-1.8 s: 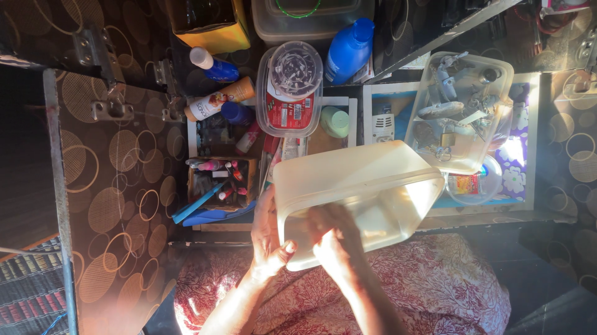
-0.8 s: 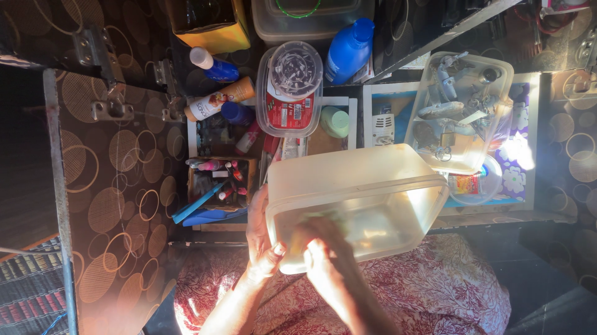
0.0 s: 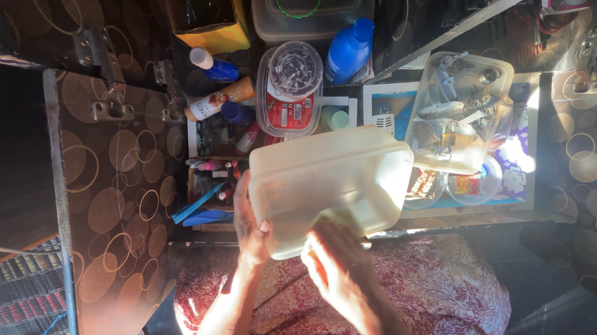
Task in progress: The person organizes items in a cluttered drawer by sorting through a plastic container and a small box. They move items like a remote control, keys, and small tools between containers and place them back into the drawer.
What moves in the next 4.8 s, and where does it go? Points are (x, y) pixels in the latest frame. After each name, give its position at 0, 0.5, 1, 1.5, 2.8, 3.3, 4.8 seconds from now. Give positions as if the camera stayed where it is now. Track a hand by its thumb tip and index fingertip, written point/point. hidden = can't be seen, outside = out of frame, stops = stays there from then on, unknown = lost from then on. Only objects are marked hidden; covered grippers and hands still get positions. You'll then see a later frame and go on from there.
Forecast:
cream translucent plastic tub: (329, 191) (323, 198) (326, 202) (270, 167) (336, 190) (351, 240) (301, 162)
pale green cloth: (338, 223) (388, 235) (383, 267) (378, 298) hidden hidden hidden
gray oval clip with white tag: (457, 128) (457, 128) (457, 128) (457, 128) (457, 128) (457, 128) (444, 164)
left hand: (269, 223)/(248, 170) (258, 216)/(249, 163) (274, 234)/(255, 176) (255, 232)/(201, 193) (313, 255)/(297, 233) (320, 307)/(280, 241) (276, 197)/(259, 165)
right hand: (311, 250)/(312, 239) (391, 243)/(391, 232) (350, 181)/(351, 169) (359, 263)/(356, 259) (359, 238)/(381, 196) (396, 258)/(392, 238) (471, 162)/(460, 162)

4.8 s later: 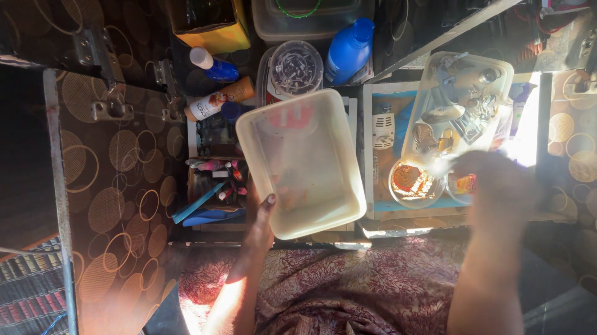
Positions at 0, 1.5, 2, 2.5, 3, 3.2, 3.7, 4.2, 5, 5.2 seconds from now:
cream translucent plastic tub: (300, 164) (241, 198) (337, 224) (336, 192) (326, 191) stops
gray oval clip with white tag: (442, 166) (240, 213) (293, 214) (299, 166) (295, 161) stops
silver oval clip with white tag: (443, 114) (443, 114) (443, 114) (443, 114) (443, 114) (443, 114) (440, 114) (339, 196) (320, 181) (317, 180)
long gray clip: (446, 84) (446, 84) (446, 84) (446, 84) (446, 84) (446, 84) (446, 84) (446, 84) (442, 98) (347, 167)
left hand: (276, 198)/(258, 166) (200, 227)/(225, 211) (292, 217)/(295, 184) (257, 170)/(278, 156) (285, 196)/(274, 169) (296, 195)/(300, 177) (309, 189)/(311, 171) (319, 194)/(319, 183) (315, 192)/(316, 176) (321, 198)/(310, 163)
right hand: (468, 164)/(458, 164) (428, 136)/(434, 124) (405, 155)/(385, 147) (400, 197)/(403, 182) (422, 164)/(423, 159) (433, 141)/(438, 130) (436, 126)/(438, 119) (361, 173)/(363, 168) (437, 135)/(437, 128) (355, 193)/(355, 184)

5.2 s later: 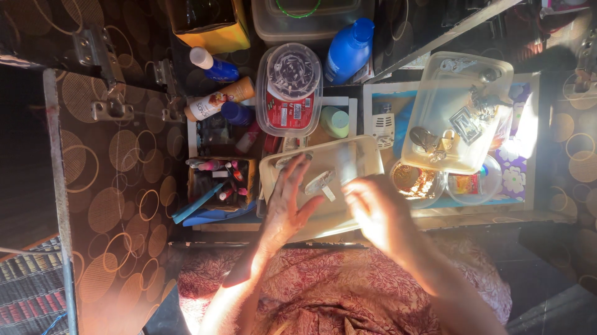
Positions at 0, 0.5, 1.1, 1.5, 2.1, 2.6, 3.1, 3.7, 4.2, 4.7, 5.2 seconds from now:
long gray clip: (347, 167) (337, 190) stops
bunch of small metal keys: (483, 105) (483, 105) (478, 107) (493, 116) (344, 195) (314, 200) (324, 202) (325, 208) (326, 212) (321, 211) (325, 217)
left hand: (321, 198)/(310, 163) (313, 191)/(318, 176) (314, 193)/(319, 176) (314, 194)/(319, 176) (330, 223)/(324, 180) (306, 205)/(309, 198) (318, 209)/(323, 200) (325, 229)/(330, 222) (320, 214)/(327, 203) (313, 209)/(318, 200) (319, 214)/(321, 206)
right hand: (355, 193)/(356, 184) (499, 135)/(498, 126) (481, 128)/(485, 119) (520, 119)/(521, 105) (369, 180)/(353, 187) (370, 199)/(361, 185) (342, 215)/(343, 204) (333, 227)/(341, 210) (340, 226)/(343, 218) (329, 225)/(331, 214) (327, 228)/(333, 215)

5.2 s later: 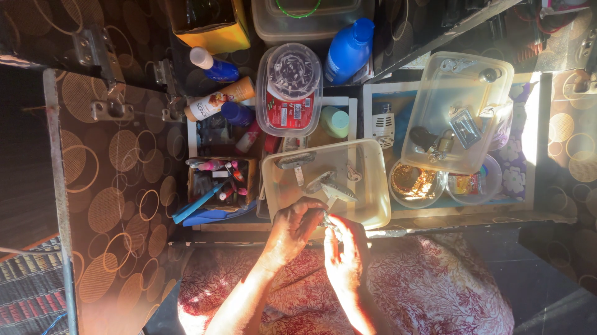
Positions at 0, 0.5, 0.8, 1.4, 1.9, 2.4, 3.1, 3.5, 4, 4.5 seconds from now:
bunch of small metal keys: (326, 219) (322, 214) (321, 212) (309, 197) (331, 177) stops
small silver trinket: (455, 65) (455, 65) (455, 65) (455, 65) (455, 65) (457, 66) (324, 186) stops
left hand: (320, 215)/(322, 207) (317, 214)/(320, 203) (313, 207)/(318, 199) (310, 209)/(314, 184) (316, 195)/(322, 172) (321, 196)/(326, 176) (317, 195)/(321, 174) (319, 193)/(323, 173) (316, 195)/(319, 174) (316, 194)/(318, 174)
right hand: (329, 229)/(335, 217) (325, 233)/(326, 216) (324, 228)/(326, 218) (316, 228)/(314, 204) (453, 142)/(453, 131) (462, 69)/(465, 63) (409, 142)/(406, 138) (493, 108)/(501, 104) (350, 201)/(350, 193) (460, 147)/(465, 146)

